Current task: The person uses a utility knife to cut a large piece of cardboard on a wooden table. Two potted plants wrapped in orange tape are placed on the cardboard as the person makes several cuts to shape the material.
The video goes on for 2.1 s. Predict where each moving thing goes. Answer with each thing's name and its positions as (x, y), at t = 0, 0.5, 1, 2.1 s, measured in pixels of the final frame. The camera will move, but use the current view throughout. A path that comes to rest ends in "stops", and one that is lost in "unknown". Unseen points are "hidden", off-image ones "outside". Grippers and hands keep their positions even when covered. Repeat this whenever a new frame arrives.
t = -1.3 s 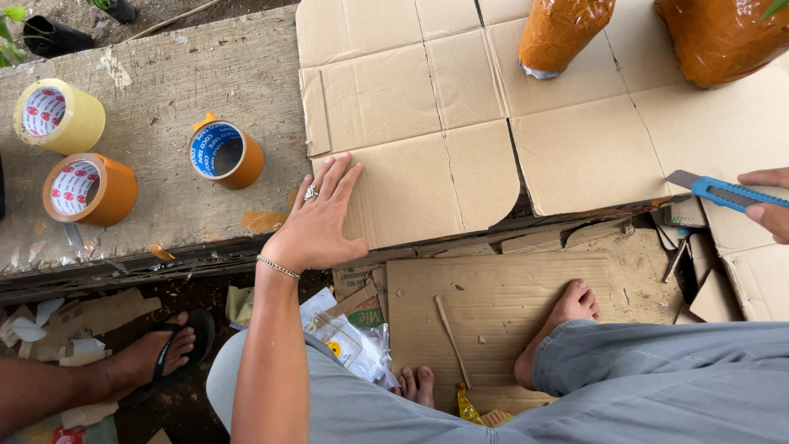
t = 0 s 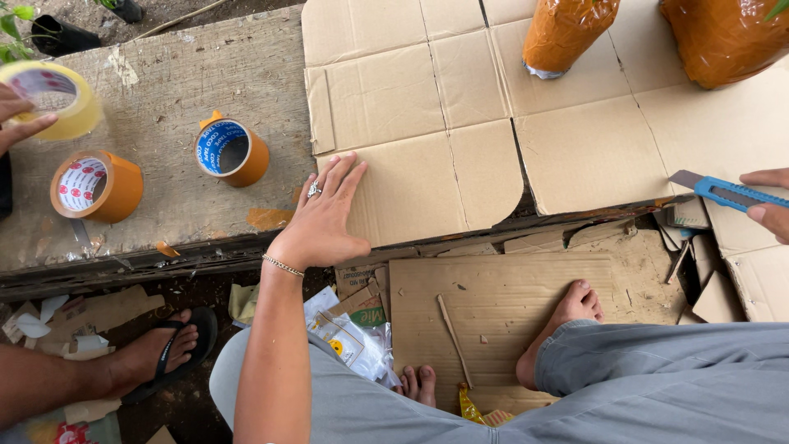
blue utility knife: (735, 195) (717, 212) (700, 228) (433, 278)

